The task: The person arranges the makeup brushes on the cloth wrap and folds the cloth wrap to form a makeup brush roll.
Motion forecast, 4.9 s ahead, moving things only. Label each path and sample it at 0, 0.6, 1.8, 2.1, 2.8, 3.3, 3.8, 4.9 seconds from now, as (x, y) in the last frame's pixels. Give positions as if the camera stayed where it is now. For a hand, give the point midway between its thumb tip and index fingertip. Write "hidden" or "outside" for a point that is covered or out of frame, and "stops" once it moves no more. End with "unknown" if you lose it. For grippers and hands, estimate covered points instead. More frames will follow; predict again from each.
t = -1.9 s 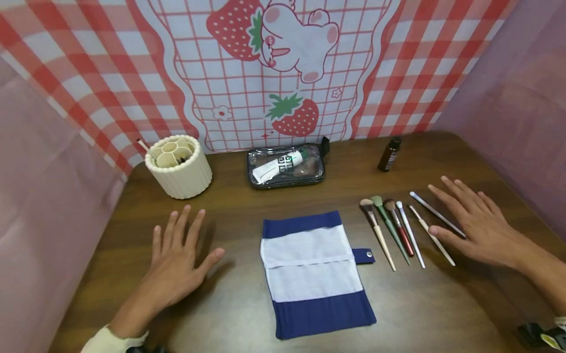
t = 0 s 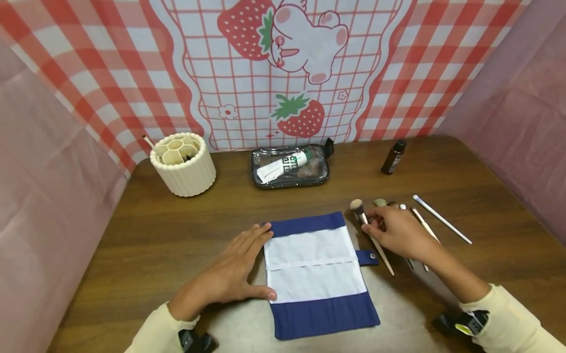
large cream-handled makeup brush: (373, 236) (348, 206) (287, 222) (281, 239) (283, 270) stops
green makeup brush: (394, 230) (394, 230) (394, 230) (394, 230) (394, 230) (394, 230) (394, 230) (376, 218)
right hand: (364, 223) (343, 189) (287, 201) (278, 215) (276, 241) (311, 208) (384, 203) (365, 199)

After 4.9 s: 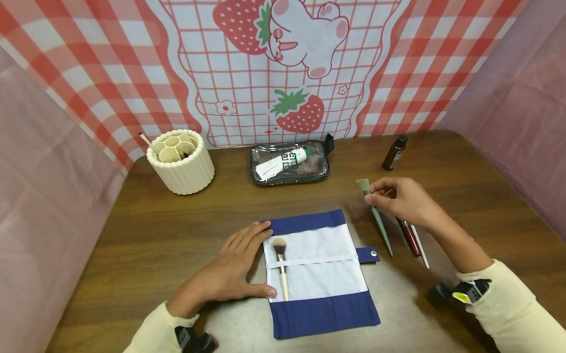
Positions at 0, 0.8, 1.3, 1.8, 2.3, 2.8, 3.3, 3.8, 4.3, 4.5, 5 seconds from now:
green makeup brush: (377, 216) (328, 209) (305, 218) (303, 221) (302, 252) (303, 265) stops
red-handled makeup brush: (407, 230) (407, 230) (407, 230) (407, 230) (407, 230) (407, 230) (407, 230) (404, 227) (392, 213) (381, 200) (350, 195)
right hand: (366, 197) (331, 188) (307, 194) (303, 197) (297, 221) (303, 234) (368, 196) (399, 217) (385, 200) (377, 188) (352, 183)

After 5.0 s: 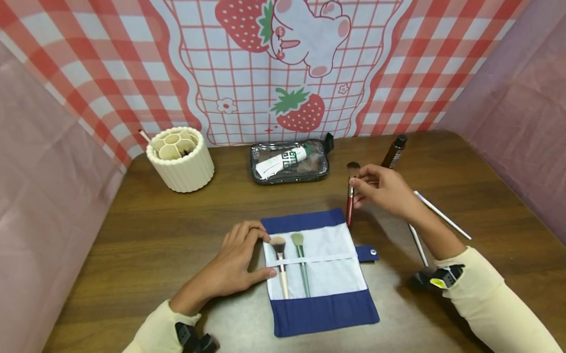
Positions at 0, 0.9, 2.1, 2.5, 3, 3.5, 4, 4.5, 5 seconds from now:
red-handled makeup brush: (351, 194) (317, 226) (317, 265) stops
slim white makeup brush: (415, 235) (415, 235) (415, 235) (415, 235) (414, 234) (408, 234) (382, 206) (350, 199) (332, 217)
right hand: (352, 182) (316, 207) (342, 216) (411, 208) (402, 218) (393, 215) (374, 183) (352, 179) (334, 193)

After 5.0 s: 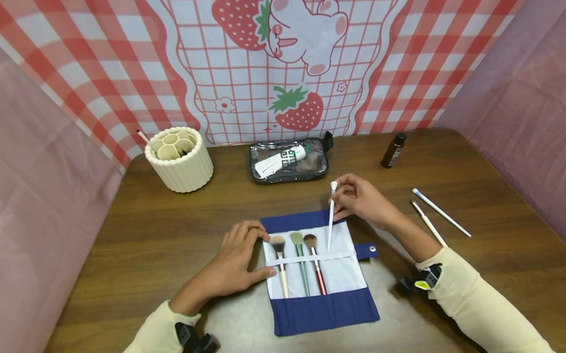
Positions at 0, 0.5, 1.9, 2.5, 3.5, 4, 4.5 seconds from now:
slim white makeup brush: (331, 216) (326, 242) (330, 264) stops
slim cream brush with brown tip: (433, 229) (433, 229) (436, 233) (415, 219) (344, 210) (335, 224) (338, 256)
right hand: (333, 192) (322, 214) (420, 208) (402, 198) (344, 186) (333, 202) (332, 229)

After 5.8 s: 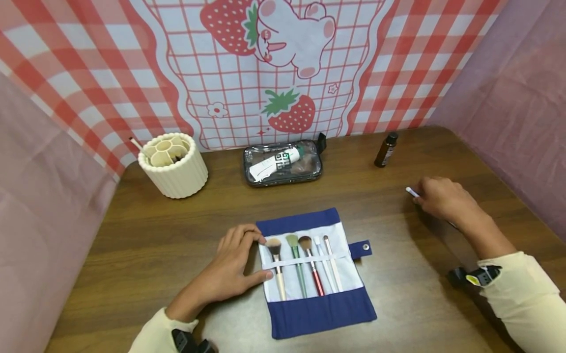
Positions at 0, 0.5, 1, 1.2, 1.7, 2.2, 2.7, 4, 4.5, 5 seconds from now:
navy and white cloth brush wrap: (312, 268) (312, 268) (312, 268) (312, 268) (312, 268) (312, 268) (312, 268) (308, 250) (303, 243) (303, 242)
large cream-handled makeup brush: (279, 270) (279, 270) (279, 270) (279, 270) (279, 270) (279, 270) (279, 270) (311, 278) hidden hidden
green makeup brush: (299, 266) (299, 266) (299, 266) (299, 266) (299, 266) (299, 266) (299, 266) (310, 257) stops
red-handled makeup brush: (313, 266) (313, 266) (313, 266) (313, 266) (313, 266) (313, 266) (313, 266) (311, 244) stops
slim white makeup brush: (325, 265) (325, 265) (325, 265) (325, 265) (325, 265) (325, 265) (325, 265) (309, 233) stops
slim cream brush with brown tip: (333, 264) (333, 264) (333, 264) (333, 264) (333, 264) (333, 264) (333, 264) (308, 226) stops
slim lavender-white makeup brush: (433, 209) (428, 200) (388, 191) (370, 192) (340, 214) (342, 251) (343, 264) (309, 218) (305, 215) (305, 215)
right hand: (416, 198) (416, 184) (385, 172) (371, 173) (342, 192) (335, 225) (334, 231) (347, 279) (349, 261) (344, 262)

